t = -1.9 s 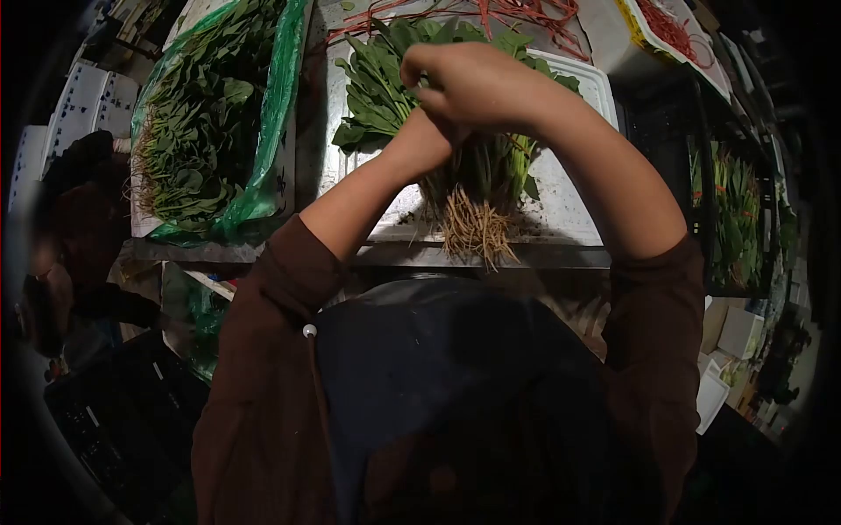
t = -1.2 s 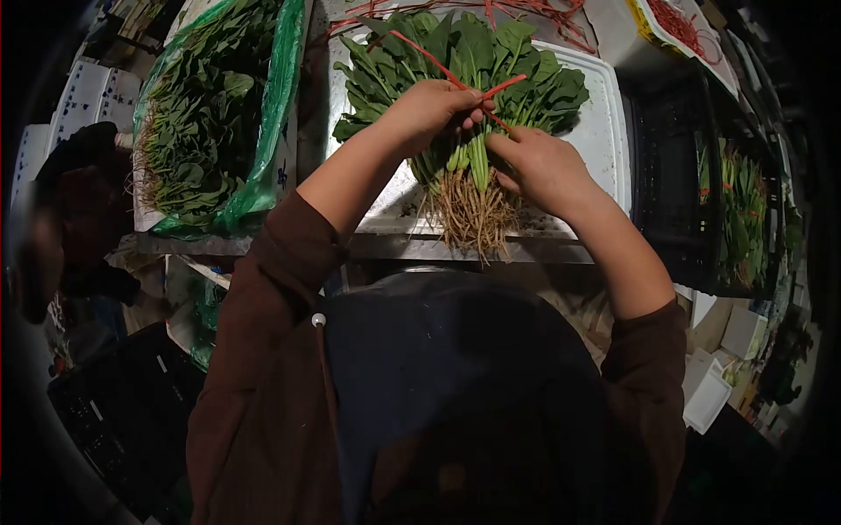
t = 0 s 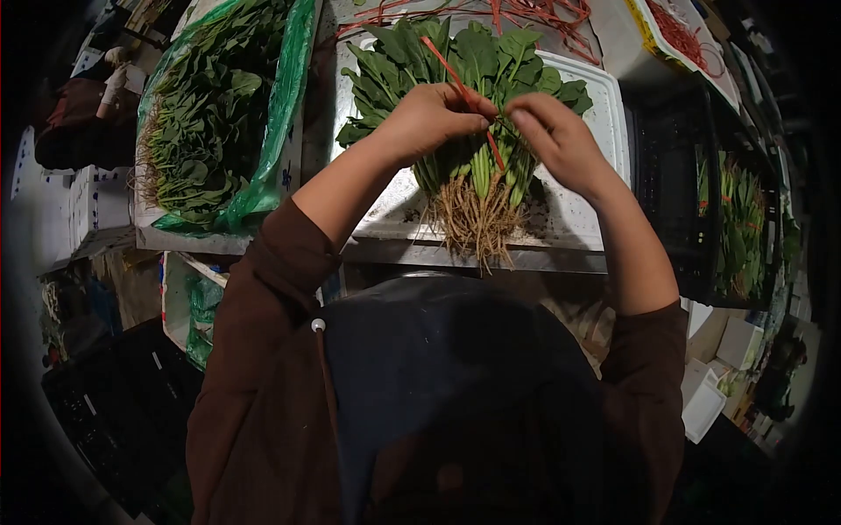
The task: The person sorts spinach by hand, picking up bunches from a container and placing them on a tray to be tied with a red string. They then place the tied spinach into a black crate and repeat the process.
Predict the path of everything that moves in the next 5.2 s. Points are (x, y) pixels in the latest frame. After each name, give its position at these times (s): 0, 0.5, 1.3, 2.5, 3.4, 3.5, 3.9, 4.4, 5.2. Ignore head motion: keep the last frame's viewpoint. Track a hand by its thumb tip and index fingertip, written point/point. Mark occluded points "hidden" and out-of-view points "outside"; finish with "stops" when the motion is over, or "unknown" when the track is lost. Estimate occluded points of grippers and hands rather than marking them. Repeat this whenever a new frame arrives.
spinach bunch with roots: (470, 125) (481, 125) (467, 122) (487, 115) (483, 113) (480, 115) stops
red string: (480, 113) (466, 156) (463, 139) (509, 95) (464, 114) (457, 106) (480, 141) (479, 151) (486, 131)
left hand: (484, 123)/(490, 113) (478, 113)/(480, 105) (420, 94)/(408, 114) (497, 125)/(490, 140) (482, 148)/(481, 133) (479, 138)/(479, 135) (476, 133)/(472, 148) (475, 154)/(477, 143) (476, 123)/(462, 121)
right hand: (520, 116)/(514, 104) (493, 101)/(495, 101) (521, 88)/(527, 109) (509, 100)/(498, 96) (484, 64)/(474, 48) (474, 86)/(488, 42) (494, 145)/(501, 136) (492, 126)/(481, 118) (503, 123)/(499, 109)

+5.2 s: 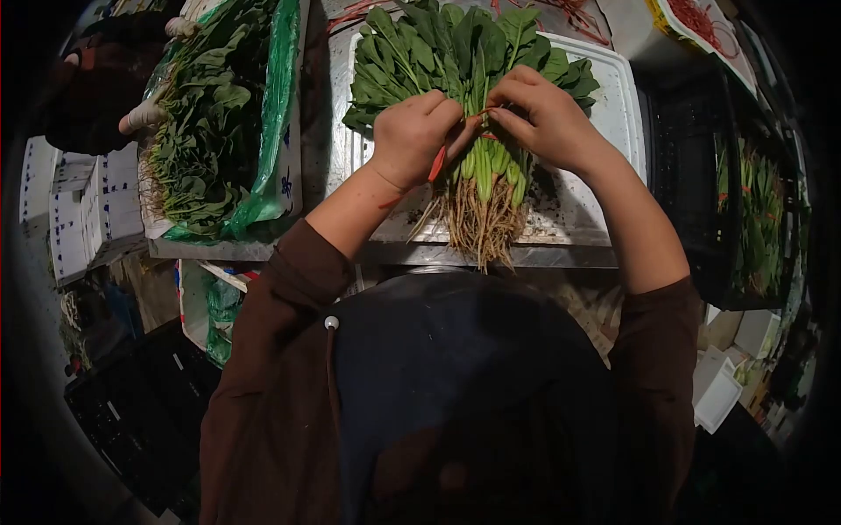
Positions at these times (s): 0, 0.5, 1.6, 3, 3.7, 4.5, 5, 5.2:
spinach bunch with roots: (478, 118) (476, 122) (551, 86) (765, 209) (778, 218) (756, 212) (756, 214) (752, 217)
red string: (484, 129) (478, 138) (482, 156) (767, 228) (759, 226) (731, 214) (708, 212) (708, 212)
left hand: (472, 121)/(456, 120) (449, 145)/(421, 151) (449, 131)/(468, 115) (769, 228)/(748, 221) (748, 146)/(757, 136) (734, 114)/(741, 102) (489, 239)/(494, 219) (391, 270)/(394, 255)
right hand: (502, 119)/(497, 104) (531, 139)/(529, 130) (550, 163)/(530, 147) (760, 209)/(731, 213) (746, 228)/(751, 184) (718, 215)/(724, 175) (736, 211)/(736, 166) (737, 123)/(728, 92)

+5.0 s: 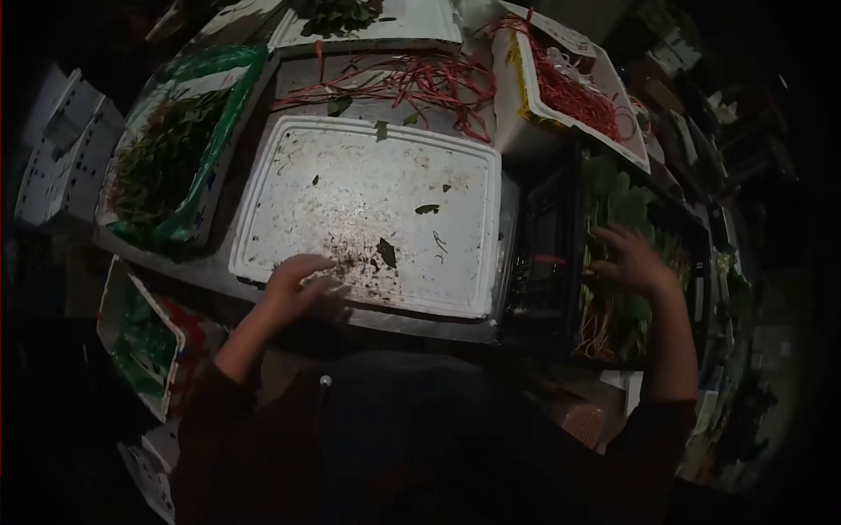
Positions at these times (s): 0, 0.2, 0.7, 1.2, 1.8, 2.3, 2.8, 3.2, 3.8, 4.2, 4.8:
spinach bunch with roots: (615, 262) (592, 257) (592, 257) (592, 257) (592, 257) (592, 257) (592, 257) (592, 257) (592, 257) (592, 257) hidden
red string: hidden hidden hidden hidden (591, 40) (333, 176) (342, 283) (364, 248) (389, 255) (350, 243) (335, 225)
left hand: (327, 281)/(333, 266) (256, 297)/(260, 286) (237, 299)/(242, 291) (256, 320)/(258, 314) (266, 292)/(269, 284) (274, 251)/(275, 201) (213, 241)/(219, 242) (251, 223)/(250, 220) (274, 215)/(274, 210) (282, 221)/(279, 220) (172, 220)/(170, 214)
right hand: (595, 267)/(598, 227) (577, 176)/(577, 154) (569, 62)/(574, 76) (552, 48)/(550, 57) outside (276, 248)/(261, 235) (476, 315)/(479, 310) (489, 269)/(496, 275) (532, 256)/(538, 254) (418, 265)/(416, 256) (380, 198)/(379, 180)

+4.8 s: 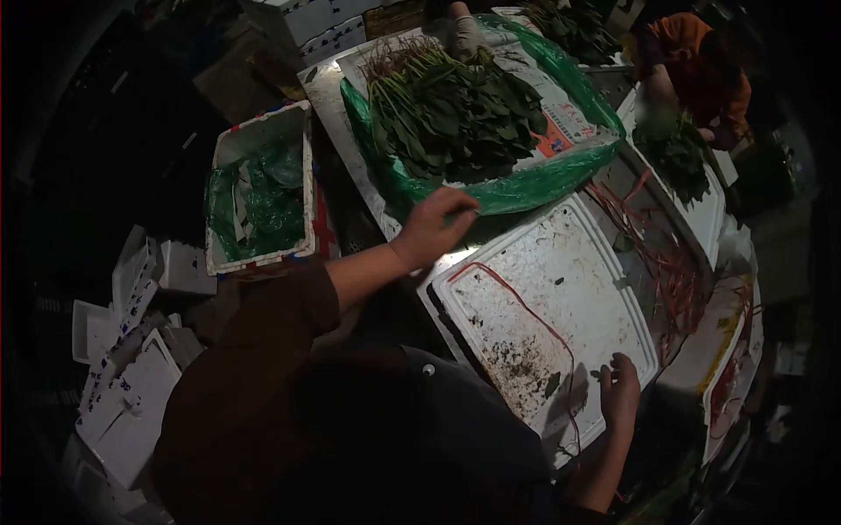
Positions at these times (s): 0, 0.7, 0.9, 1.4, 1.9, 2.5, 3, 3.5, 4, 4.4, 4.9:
large spinach bunch: (447, 112) (434, 110) (438, 114) (445, 116) (437, 112) (452, 101) (454, 110) (430, 42) (573, 75) (671, 295) (572, 333)
left hand: (470, 217)/(472, 209) (375, 84)/(362, 89) (380, 78)/(365, 91) (401, 74)/(386, 87) (395, 73)/(378, 87) (395, 93)/(387, 54) (407, 100)/(406, 70) (386, 22)/outside unknown
right hand: (605, 371)/(614, 357) (424, 46)/(445, 38) (430, 49)/(462, 48) (420, 72)/(460, 58) (406, 67)/(436, 59) (419, 83)/(448, 65) (416, 80)/(436, 72) (403, 14)/(424, 11) (591, 48)/(598, 28) (689, 321)/(712, 288) (575, 385)/(582, 358)

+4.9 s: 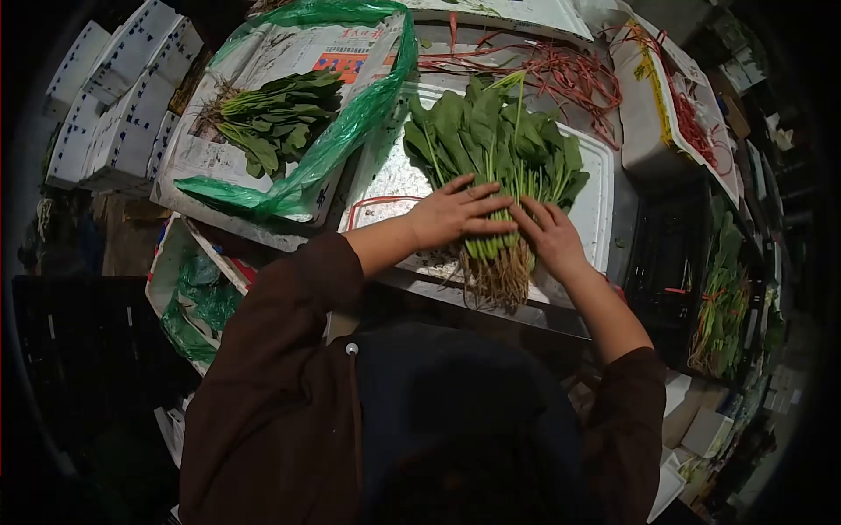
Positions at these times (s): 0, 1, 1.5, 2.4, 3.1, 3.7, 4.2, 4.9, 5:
large spinach bunch: (497, 190) (492, 192) (484, 189) (390, 226) (390, 226) (390, 226) (390, 226) (519, 195) (517, 196)
small spinach bunch: (273, 114) (273, 114) (273, 114) (267, 119) (234, 126) (328, 59) (503, 152) (504, 195) (503, 196)
loose spinach leaf: (506, 84) (487, 65) hidden hidden hidden hidden hidden hidden hidden
left hand: (468, 217)/(514, 218) (440, 245)/(483, 237) (437, 243)/(475, 239) (190, 196)/(197, 182) (178, 114)/(202, 104) (231, 36)/(282, 12) (482, 109)/(503, 116) (505, 241)/(466, 244) (497, 240)/(458, 244)
right hand: (537, 231)/(516, 203) (554, 57)/(555, 48) (532, 200)/(557, 175) (238, 124)/(256, 80) (205, 129)/(218, 105) (323, 34)/(314, 3) (513, 113)/(482, 104) (525, 217)/(492, 201) (529, 215)/(493, 199)

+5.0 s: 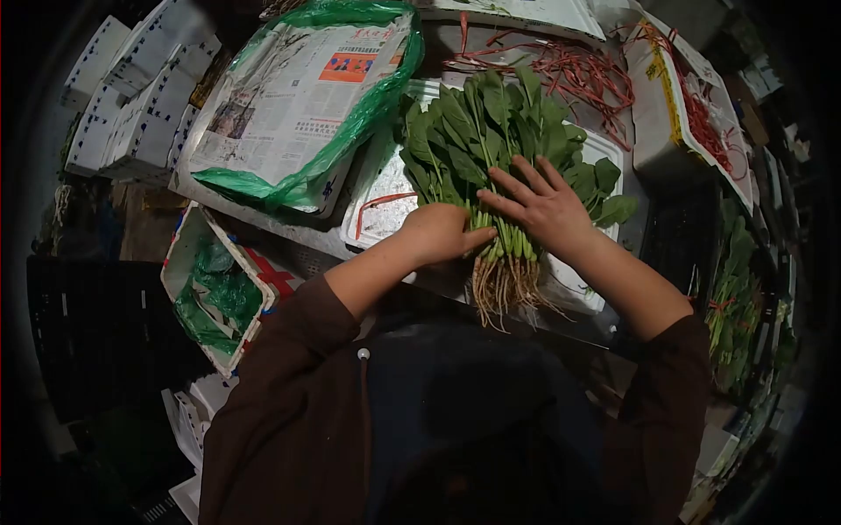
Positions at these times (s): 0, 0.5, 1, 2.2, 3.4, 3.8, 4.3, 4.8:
red string: (392, 198) (406, 194) (397, 180) hidden hidden (378, 181) (378, 193) (387, 202)
large spinach bunch: (513, 190) (502, 195) (502, 195) (502, 195) (488, 166) (483, 174) (500, 192) (500, 192)
small spinach bunch: (499, 190) (518, 187) (518, 187) (513, 91) outside outside outside hidden
left hand: (491, 233)/(454, 237) (392, 205)/(391, 197) (401, 187)/(410, 177) (538, 138)/(553, 165) outside outside (427, 102)/(468, 127) (381, 232)/(412, 238)
right hand: (525, 210)/(486, 193) (569, 269)/(579, 255) (608, 222)/(610, 220) (528, 185)/(540, 161) (505, 188)/(516, 170) (514, 197)/(523, 176) (582, 240)/(584, 222) (590, 272)/(589, 253)

